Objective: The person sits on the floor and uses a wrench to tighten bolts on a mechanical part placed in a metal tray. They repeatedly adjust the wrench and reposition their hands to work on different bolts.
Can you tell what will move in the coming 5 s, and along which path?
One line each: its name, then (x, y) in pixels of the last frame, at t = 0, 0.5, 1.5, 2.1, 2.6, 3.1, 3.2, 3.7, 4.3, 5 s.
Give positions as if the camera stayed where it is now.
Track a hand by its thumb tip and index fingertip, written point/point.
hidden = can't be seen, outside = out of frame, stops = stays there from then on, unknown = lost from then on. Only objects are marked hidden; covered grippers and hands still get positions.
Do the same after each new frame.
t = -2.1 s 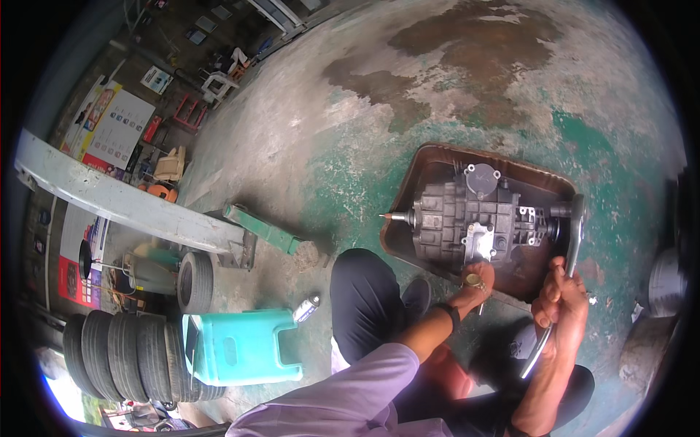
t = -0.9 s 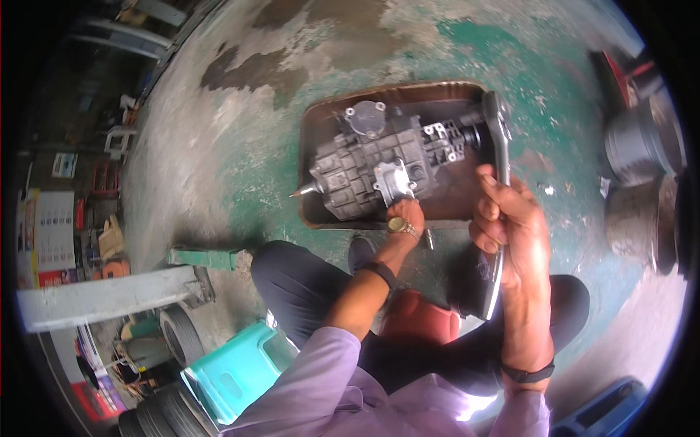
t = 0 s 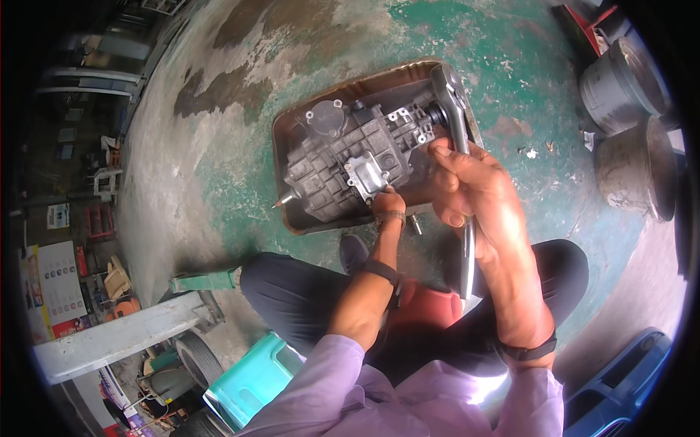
right hand: (446, 147)/(436, 149) (459, 146)/(452, 146) (460, 146)/(452, 148) (463, 148)/(452, 151) (460, 149)/(450, 150) (458, 150)/(449, 150) (461, 150)/(453, 149) (460, 147)/(456, 152) (460, 149)/(459, 152) (458, 149)/(461, 157)

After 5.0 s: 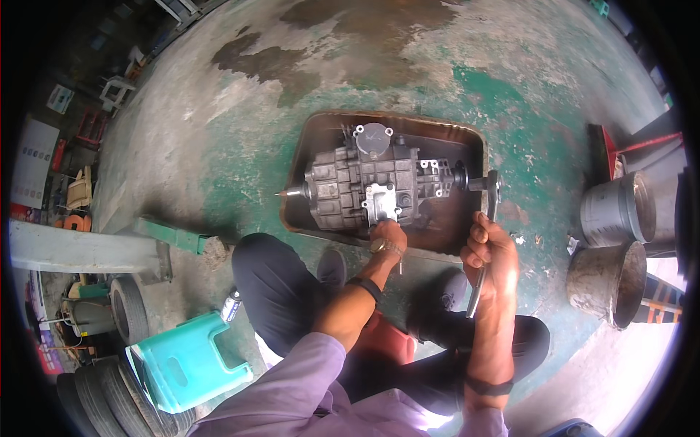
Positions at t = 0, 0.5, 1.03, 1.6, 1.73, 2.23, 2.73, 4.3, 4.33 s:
long chrome ratchet wrench with socket: (489, 243) (485, 244) (486, 244) (486, 243) (486, 244) (485, 241) (434, 253) (409, 262) (409, 262)
left hand: (397, 226)/(395, 229) (396, 222)/(399, 228) (396, 224)/(391, 227) (398, 225)/(394, 229) (397, 222)/(392, 227) (396, 221)/(395, 234) (373, 217)/(376, 226) (409, 232)/(395, 227) (409, 233)/(396, 229)
right hand: (487, 217)/(487, 223) (484, 218)/(483, 223) (483, 220)/(480, 220) (482, 220)/(481, 221) (481, 221)/(480, 221) (476, 218)/(476, 221) (423, 235)/(422, 248) (398, 261)/(399, 263) (398, 261)/(399, 263)

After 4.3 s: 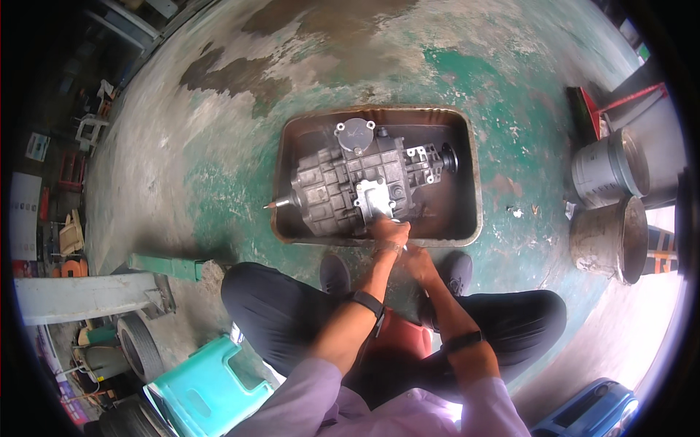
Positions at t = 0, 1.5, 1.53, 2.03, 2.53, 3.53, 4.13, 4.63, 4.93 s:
long chrome ratchet wrench with socket: (410, 253) (444, 213) (443, 209) (359, 198) (378, 254) (398, 235) (335, 222) (343, 194) (354, 190)
left hand: (405, 225)/(392, 223) (402, 211)/(396, 212) (399, 211)/(395, 212) (386, 226)/(403, 220) (395, 235)/(409, 231) (378, 212)/(382, 214) (288, 167)/(284, 165) (282, 147)/(283, 150) (297, 145)/(298, 145)
right hand: (399, 255)/(400, 256) (473, 196)/(472, 202) (469, 186)/(468, 193) (334, 192)/(331, 188) (345, 278)/(345, 276) (441, 215)/(421, 219) (394, 219)/(387, 222) (394, 217)/(395, 222) (394, 228)/(398, 218)

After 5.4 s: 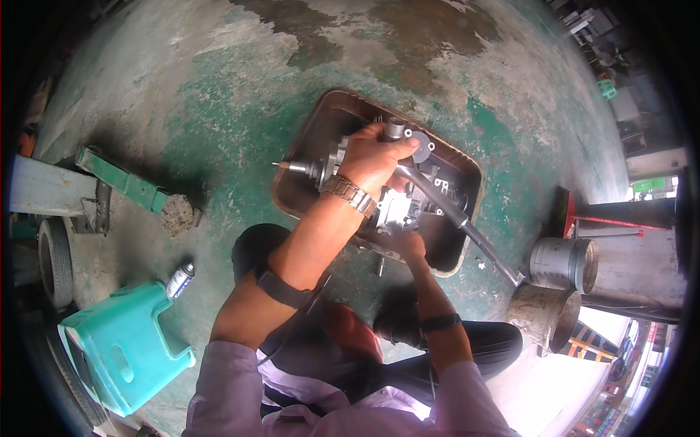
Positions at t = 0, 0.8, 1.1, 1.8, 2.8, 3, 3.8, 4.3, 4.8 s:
long chrome ratchet wrench with socket: (450, 210) (452, 208) (455, 211) (460, 206) (464, 206) (461, 203) (462, 196) stops
left hand: (417, 139)/(409, 138) (418, 140)/(412, 139) (424, 144)/(416, 143) (425, 141)/(416, 142) (422, 150)/(415, 151) (419, 147)/(412, 147) (414, 141)/(407, 144) stops
right hand: (386, 235)/(393, 229) (386, 233)/(393, 233) (386, 237)/(390, 230) (391, 230)/(393, 233) (390, 234)/(390, 228) (383, 238)/(393, 226) (396, 237)/(397, 244) (396, 232)/(402, 234) (398, 229)/(402, 235)

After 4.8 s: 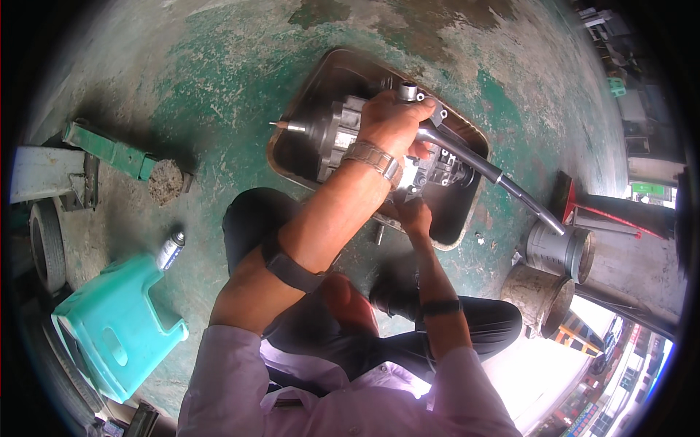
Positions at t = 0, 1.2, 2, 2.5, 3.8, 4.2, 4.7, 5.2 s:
long chrome ratchet wrench with socket: (483, 168) (483, 158) (483, 151) (483, 153) (488, 149) (489, 142) (495, 149) (484, 155)
left hand: (431, 99)/(423, 104) (425, 92)/(414, 93) (422, 88)/(410, 87) (423, 89)/(411, 90) (423, 85)/(417, 88) (432, 86)/(424, 89) (431, 89)/(421, 90) (426, 94)/(419, 95)
right hand: (400, 197)/(404, 204) (414, 193)/(407, 206) (399, 196)/(407, 193) (379, 200)/(373, 200) (382, 205)/(389, 201) (385, 203)/(396, 190) (384, 204)/(394, 191) (378, 202)/(384, 199)

